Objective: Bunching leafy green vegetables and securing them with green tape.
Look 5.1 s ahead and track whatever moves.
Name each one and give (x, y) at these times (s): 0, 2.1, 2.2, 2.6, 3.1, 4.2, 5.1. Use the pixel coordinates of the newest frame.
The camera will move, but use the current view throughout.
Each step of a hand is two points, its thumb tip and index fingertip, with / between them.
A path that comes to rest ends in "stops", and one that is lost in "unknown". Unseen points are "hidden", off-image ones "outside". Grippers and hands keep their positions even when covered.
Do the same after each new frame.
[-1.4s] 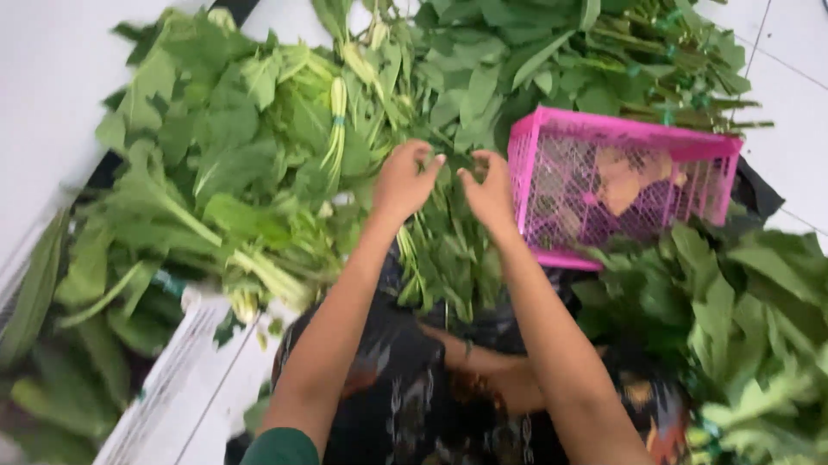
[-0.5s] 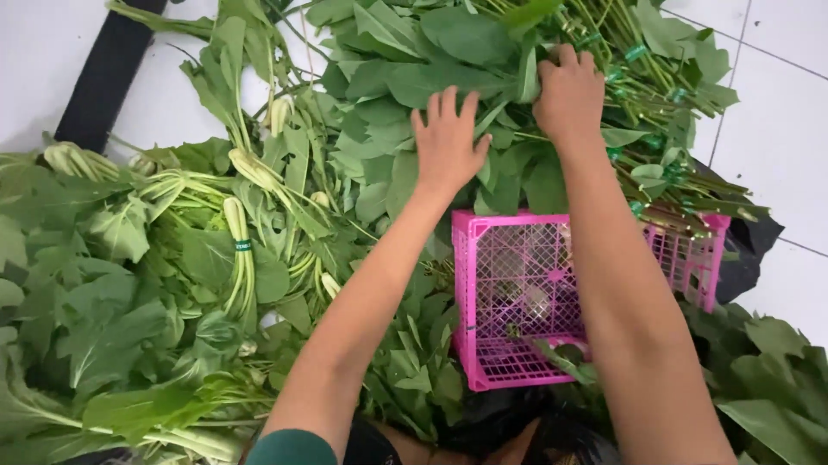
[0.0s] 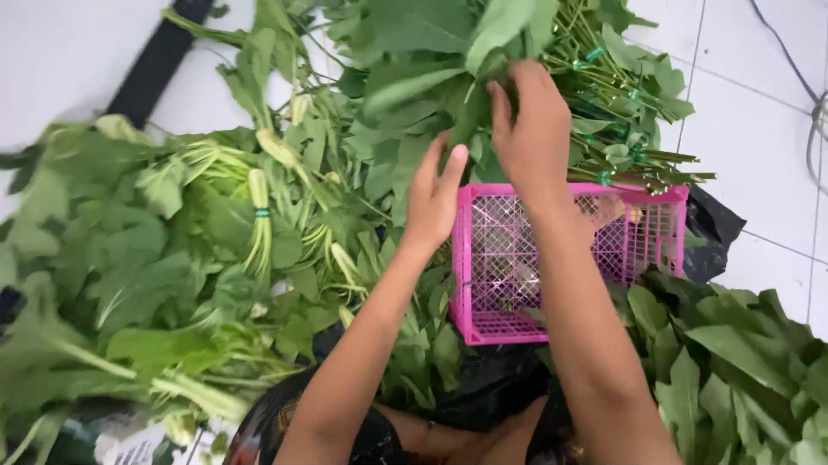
taped bunch of broad cassava leaves: (472, 65) (723, 428) outside hidden hidden hidden hidden
taped bunch of long-stemmed cassava leaves: hidden hidden hidden hidden (547, 137) (541, 113) (625, 126)
left hand: (460, 154)/(458, 132) outside (797, 303)/(787, 295) (669, 109)/(614, 143) (446, 308)/(451, 306) (488, 117)/(494, 106) (606, 231)/(600, 181)
right hand: (496, 89)/(505, 79) (702, 417)/(735, 353) outside (767, 14)/(744, 18) (548, 255)/(539, 243) (553, 131)/(560, 110) (583, 357)/(641, 316)

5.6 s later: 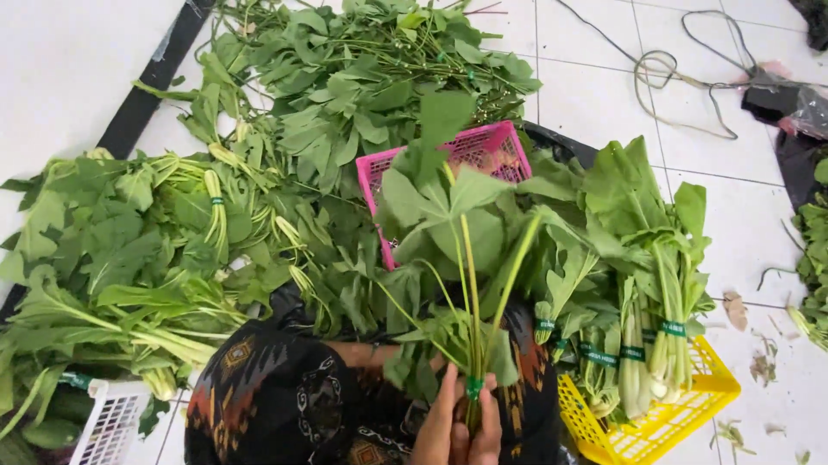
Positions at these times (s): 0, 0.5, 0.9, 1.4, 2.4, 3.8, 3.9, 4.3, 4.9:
taped bunch of mustard greens: (217, 230) (217, 230) (217, 230) (217, 230) (214, 251) (350, 211) (364, 231) (349, 273) (373, 277)
left hand: (481, 427)/(458, 368) outside (338, 290)/(348, 278) (345, 289)/(329, 277) (222, 237)/(224, 236) (362, 254)/(357, 248) (374, 272)/(371, 266) (340, 314)/(349, 312) (403, 330)/(402, 307)
right hand: (471, 424)/(477, 397) (435, 24)/(440, 12) (355, 279)/(354, 266) (364, 305)/(364, 289) (297, 290)/(305, 279) (364, 298)/(362, 296) (374, 308)/(368, 305) (372, 330)/(366, 334) (417, 347)/(405, 335)

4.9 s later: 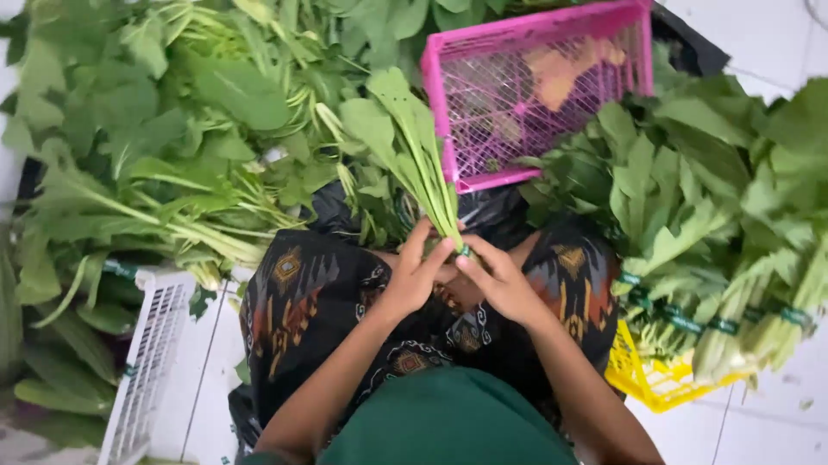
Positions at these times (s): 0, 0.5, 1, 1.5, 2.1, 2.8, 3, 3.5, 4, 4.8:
taped bunch of mustard greens: (420, 174) (679, 219) outside outside outside outside outside hidden hidden hidden
left hand: (449, 238)/(447, 212) (643, 241)/(617, 185) outside (817, 325)/outside outside outside (823, 321)/outside (595, 271)/(609, 237) (378, 191)/(344, 177) (347, 173)/(330, 165)
right hand: (464, 258)/(450, 244) (697, 325)/(725, 301) outside (813, 342)/outside (822, 334)/outside outside outside outside (502, 261)/(495, 256) (400, 189)/(382, 178)

